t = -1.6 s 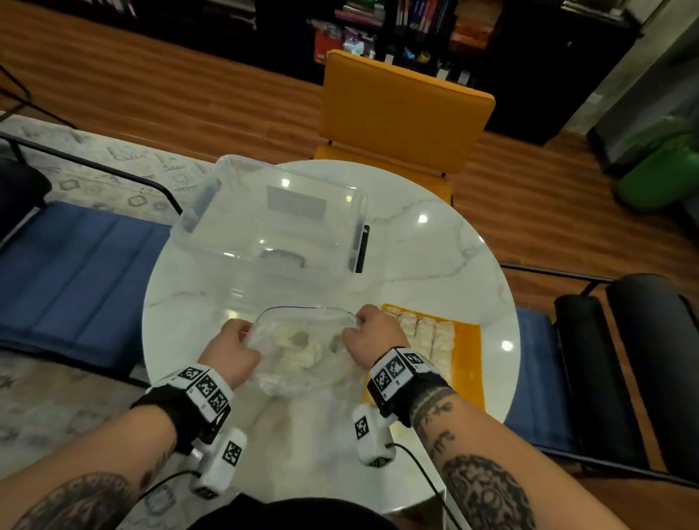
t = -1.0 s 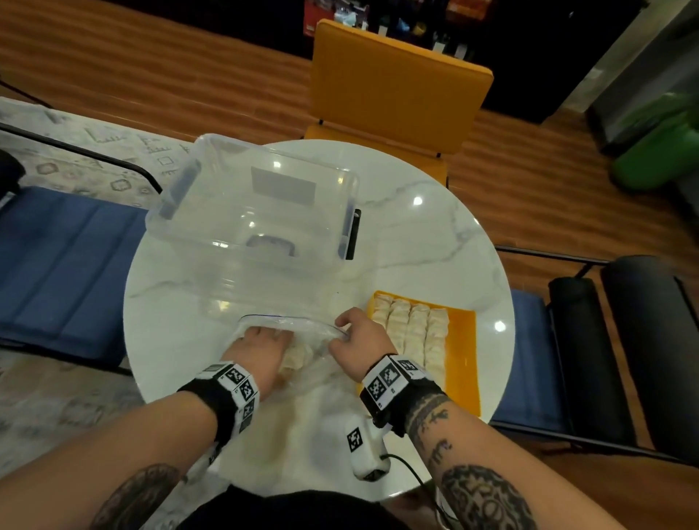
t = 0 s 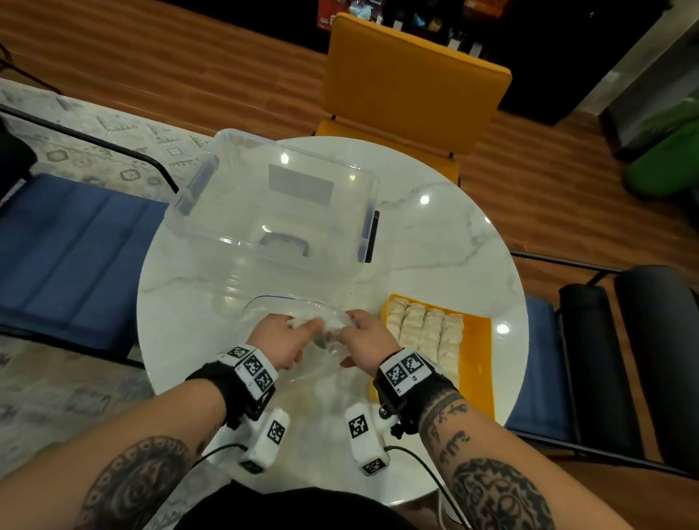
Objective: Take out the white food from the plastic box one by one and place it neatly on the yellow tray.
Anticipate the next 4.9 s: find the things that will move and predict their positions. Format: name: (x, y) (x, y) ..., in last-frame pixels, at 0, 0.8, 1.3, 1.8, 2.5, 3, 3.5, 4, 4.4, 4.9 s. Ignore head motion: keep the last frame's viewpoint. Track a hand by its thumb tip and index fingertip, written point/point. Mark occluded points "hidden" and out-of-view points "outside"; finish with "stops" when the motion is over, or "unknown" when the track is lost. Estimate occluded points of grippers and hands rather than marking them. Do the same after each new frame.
clear plastic bag-like container: (299, 334) (313, 328) (296, 336) (293, 329) stops
white food piece: hidden hidden hidden (430, 325) (503, 346) (484, 336) (496, 332) (517, 336) (539, 340) (539, 340)
white food piece: hidden hidden hidden hidden hidden hidden (405, 314) (458, 312) (461, 316) (474, 347)
left hand: (320, 317)/(312, 336) (327, 326)/(312, 342) (229, 278)/(233, 273) (426, 330)/(419, 335) (403, 319)/(388, 299) (393, 323)/(386, 298) (418, 320)/(403, 306) (469, 321)/(461, 315) (464, 318)/(451, 303) (402, 315)/(394, 307)
right hand: (334, 333)/(335, 322) (349, 311)/(360, 309) (356, 309)/(373, 295) (427, 314)/(424, 310) (486, 334)/(487, 331) (476, 323)/(476, 321) (477, 318)/(481, 312) (465, 310)/(471, 300) (475, 311)/(478, 306) (485, 340)/(480, 340)

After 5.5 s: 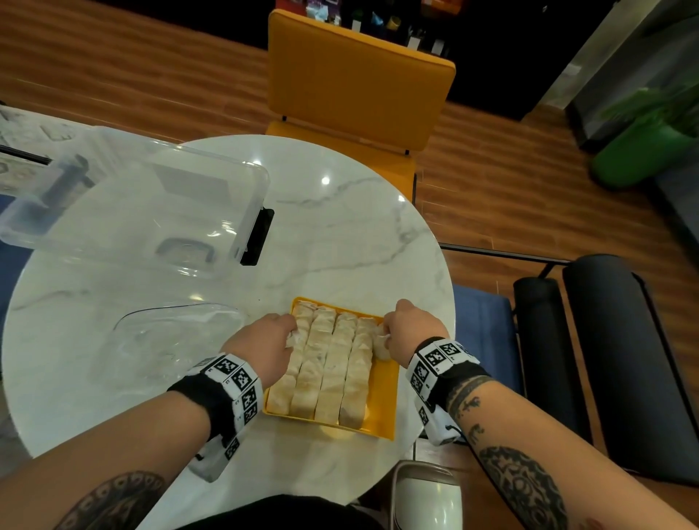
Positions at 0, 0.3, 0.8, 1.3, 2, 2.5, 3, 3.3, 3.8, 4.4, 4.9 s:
white food piece: hidden (300, 332) (344, 318) (384, 316) (382, 359) (382, 355) (386, 360) stops
white food piece: hidden hidden hidden hidden hidden (299, 325) (351, 325) (363, 321) (353, 348) (385, 356) (381, 365)
left hand: (290, 341)/(296, 326) (306, 337)/(304, 318) (351, 322)/(352, 312) (344, 323)/(337, 330) (284, 343)/(281, 329) (303, 332)/(300, 319) (362, 335)/(358, 316) (349, 310)/(352, 317) (359, 331)/(349, 278) (336, 318)/(332, 321) (301, 334)/(297, 326)
right hand: (390, 337)/(388, 329) (378, 324)/(379, 316) (352, 310)/(355, 314) (387, 299)/(384, 301) (388, 354)/(386, 347) (375, 332)/(375, 326) (356, 314)/(359, 321) (377, 307)/(379, 314) (355, 332)/(351, 327) (388, 333)/(378, 336) (390, 349)/(384, 348)

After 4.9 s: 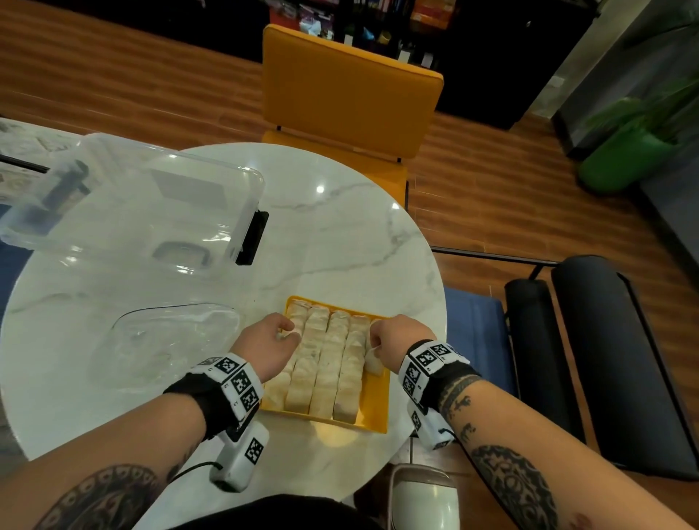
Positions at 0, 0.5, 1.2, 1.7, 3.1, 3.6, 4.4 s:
yellow tray: (329, 363) (329, 363) (329, 363) (329, 363) (329, 362) (331, 361) (337, 316)
white food piece: (288, 332) (310, 329) (346, 323) (346, 319) (376, 352) stops
left hand: (296, 332)/(292, 325) (305, 314)/(315, 318) (339, 325)/(342, 311) (341, 322)/(339, 314) (276, 344)/(275, 320) (274, 352)/(272, 331) (89, 446)/(97, 435)
right hand: (382, 346)/(377, 346) (349, 332)/(350, 321) (355, 315)/(358, 301) (358, 308)/(358, 304) (373, 342)/(373, 332) (325, 444)/(324, 432) (350, 374)/(330, 367)

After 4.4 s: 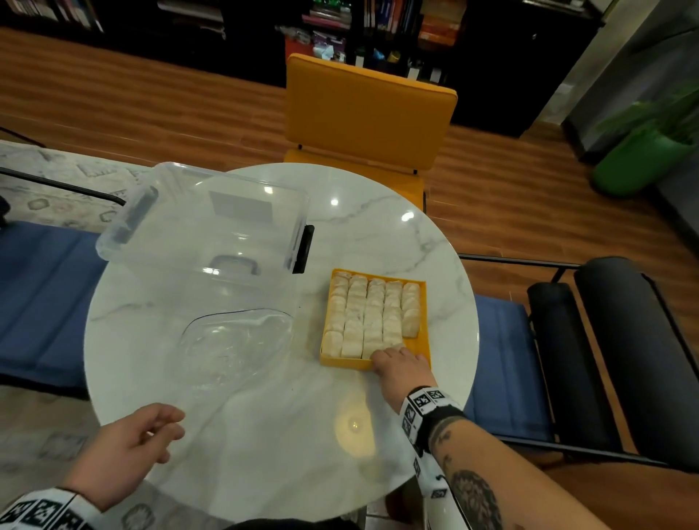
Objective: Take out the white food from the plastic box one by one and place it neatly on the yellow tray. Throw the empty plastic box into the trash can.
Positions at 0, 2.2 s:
clear plastic bag-like container: (233, 348) (605, 454)
yellow tray: (376, 319) (446, 351)
left hand: (173, 436)/(180, 426) (589, 454)/(568, 418)
right hand: (394, 372)/(374, 366) (646, 458)/(651, 453)

